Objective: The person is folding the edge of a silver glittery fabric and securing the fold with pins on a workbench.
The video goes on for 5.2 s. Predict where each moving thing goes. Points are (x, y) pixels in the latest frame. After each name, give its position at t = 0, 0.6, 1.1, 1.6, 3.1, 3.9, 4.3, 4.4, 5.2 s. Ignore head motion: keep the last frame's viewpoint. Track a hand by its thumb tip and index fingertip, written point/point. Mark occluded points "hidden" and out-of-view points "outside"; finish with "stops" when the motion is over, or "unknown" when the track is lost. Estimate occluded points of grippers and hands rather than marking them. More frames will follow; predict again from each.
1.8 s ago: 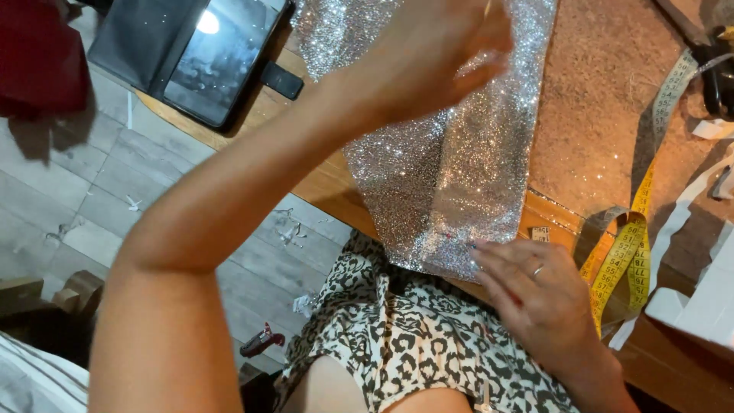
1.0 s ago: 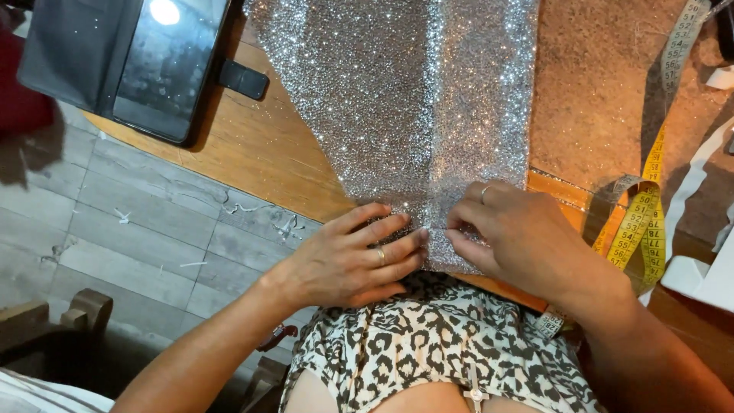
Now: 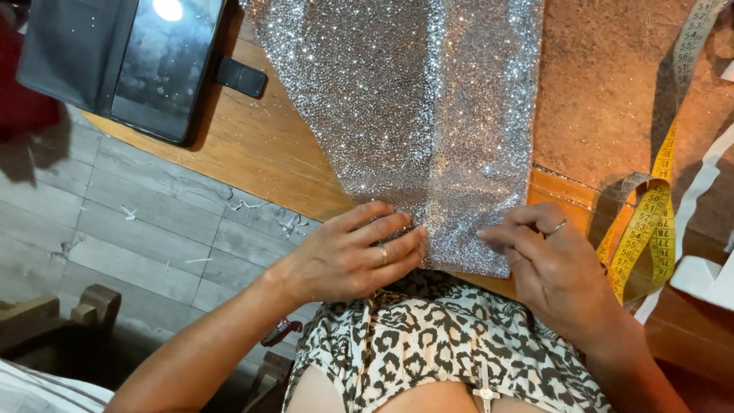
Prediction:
left hand: (407, 252)/(425, 252) (413, 265)/(412, 263) (414, 264)/(413, 261) (421, 266)/(423, 264) (419, 250)/(426, 244) (420, 244)/(425, 242) (420, 247)/(425, 242) (420, 247)/(425, 242) (391, 234)/(391, 222)
right hand: (506, 247)/(485, 233) (439, 207)/(445, 177) (445, 193)/(451, 179) (438, 202)/(448, 182) (448, 233)/(452, 217) (436, 246)/(449, 213) (434, 245)/(449, 212) stops

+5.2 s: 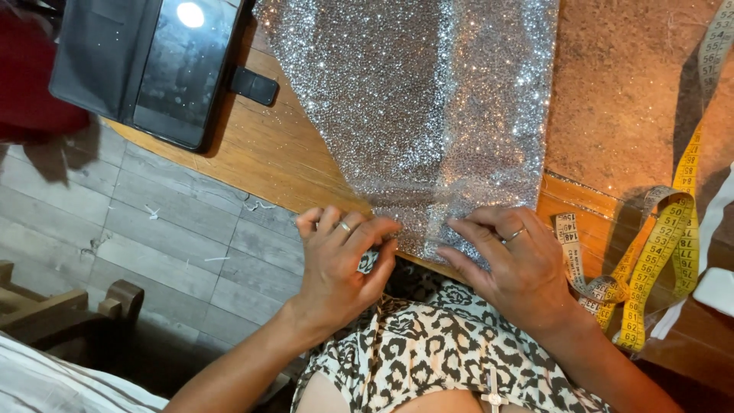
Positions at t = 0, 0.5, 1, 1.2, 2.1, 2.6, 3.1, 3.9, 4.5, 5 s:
silver glittery fabric: (427, 103) (425, 101) (429, 82) (426, 90) (422, 106) stops
left hand: (396, 241)/(396, 229) (426, 277)/(433, 259) (423, 275)/(428, 268) (422, 269)/(430, 265) (429, 267)/(434, 265) (428, 268)/(437, 265) (432, 270)/(434, 265) (441, 280)/(432, 259) (420, 241)/(433, 242) (412, 238)/(434, 237)
right hand: (437, 255)/(457, 221) (437, 254)/(454, 220) (447, 250)/(454, 220) (490, 235)/(487, 214) (479, 253)/(473, 232) (513, 251)/(505, 238) (531, 231)/(520, 199) (464, 247)/(460, 226) (476, 259)/(460, 241) (499, 273)/(498, 267)

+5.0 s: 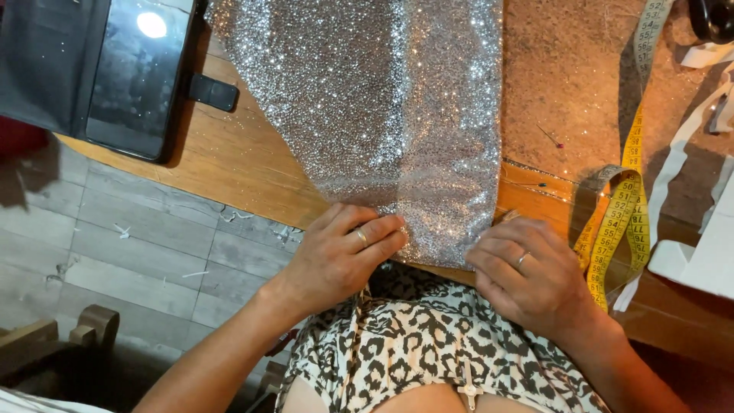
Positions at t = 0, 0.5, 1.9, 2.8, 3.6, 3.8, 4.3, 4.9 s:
left hand: (382, 238)/(403, 235) (384, 246)/(402, 241) (391, 259)/(401, 255) (393, 262)/(402, 259) (395, 257)/(404, 258) (393, 256)/(402, 257) (375, 254)/(396, 255) (379, 254)/(396, 253)
right hand: (469, 265)/(468, 259) (467, 267)/(463, 252) (469, 263)/(470, 254) (431, 193)/(434, 185) (472, 280)/(466, 261) (474, 279)/(459, 253) (471, 251)/(427, 243) (465, 257)/(421, 246)

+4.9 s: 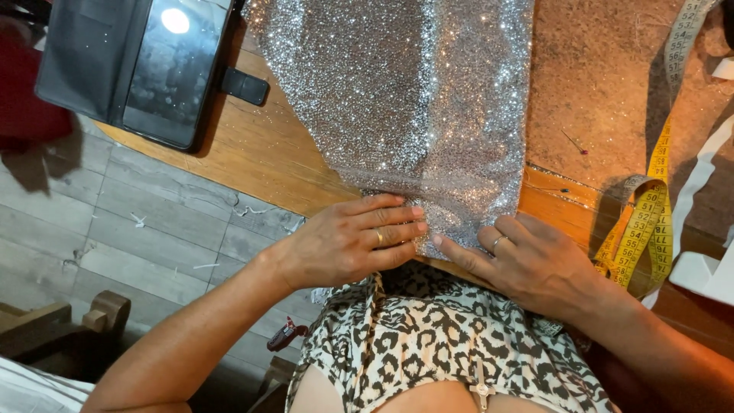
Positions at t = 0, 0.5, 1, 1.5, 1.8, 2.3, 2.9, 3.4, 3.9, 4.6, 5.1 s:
dark-headed sewing pin: (554, 190) (554, 190) (554, 190) (551, 189) (553, 192) (437, 201) (435, 224) (432, 226) (434, 227) (434, 223) (438, 222)
left hand: (399, 246)/(416, 245) (401, 248)/(416, 247) (408, 250)/(417, 251) (412, 281)/(422, 244) (411, 279)/(421, 242) (408, 284)/(416, 247) (402, 289)/(407, 248) (402, 291)/(399, 252) stops
right hand: (483, 254)/(440, 241) (482, 247)/(465, 233) (472, 255)/(469, 226) (570, 200)/(577, 193) (573, 201)/(586, 206) (461, 215)/(456, 206) (457, 236)/(448, 225) (457, 234)/(442, 227) (459, 233)/(446, 229) (455, 237)/(444, 223) (453, 240)/(445, 220)

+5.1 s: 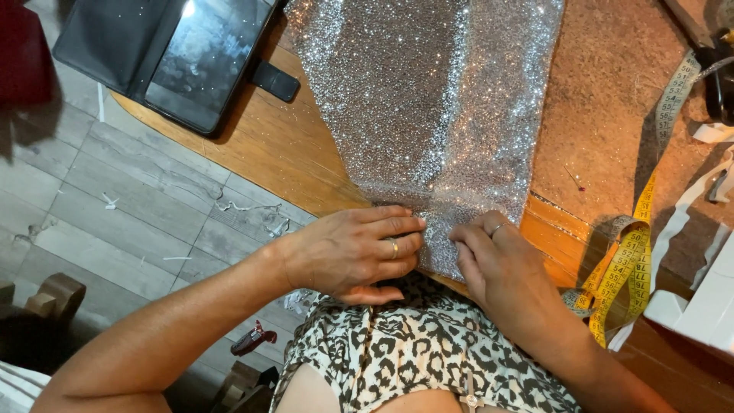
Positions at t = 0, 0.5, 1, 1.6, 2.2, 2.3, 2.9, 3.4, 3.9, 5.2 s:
left hand: (403, 299)/(408, 258) (402, 301)/(404, 260) (404, 301)/(407, 260) (406, 302)/(406, 262) (413, 297)/(405, 261) (413, 298)/(405, 261) (412, 298)/(414, 259) (411, 301)/(413, 261) (413, 305)/(409, 260) (426, 281)/(434, 276)
right hand: (456, 253)/(450, 234) (450, 260)/(446, 233) (449, 253)/(445, 235) (443, 248)/(444, 234) (452, 245)/(452, 240) (453, 245)/(452, 240) (455, 247)/(458, 240) (446, 244)/(448, 240) (478, 262)/(482, 241) (489, 288)/(502, 251)

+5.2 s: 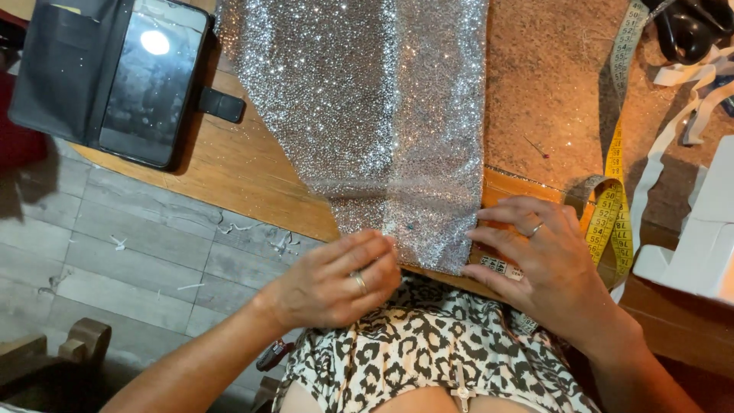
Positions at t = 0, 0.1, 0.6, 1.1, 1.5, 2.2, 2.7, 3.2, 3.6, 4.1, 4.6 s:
silver glittery fabric: (375, 110) (376, 111) (375, 111) (370, 104) (363, 85) (354, 80) (361, 103) (361, 102) (362, 98) (367, 85) (365, 78)
left hand: (398, 278)/(404, 272) (408, 299)/(430, 278) (402, 304)/(427, 263) (397, 314)/(407, 240) (378, 276)/(409, 263) (393, 293)/(399, 278) (397, 286)/(397, 280) (399, 297)/(397, 287) (408, 300)/(409, 274) (405, 262)/(433, 209) (405, 251)/(406, 168)
right hand: (465, 275)/(472, 236) (464, 278)/(468, 246) (464, 278)/(465, 255) (438, 60)/(433, 31) outside outside (441, 28)/(431, 15) outside outside outside outside

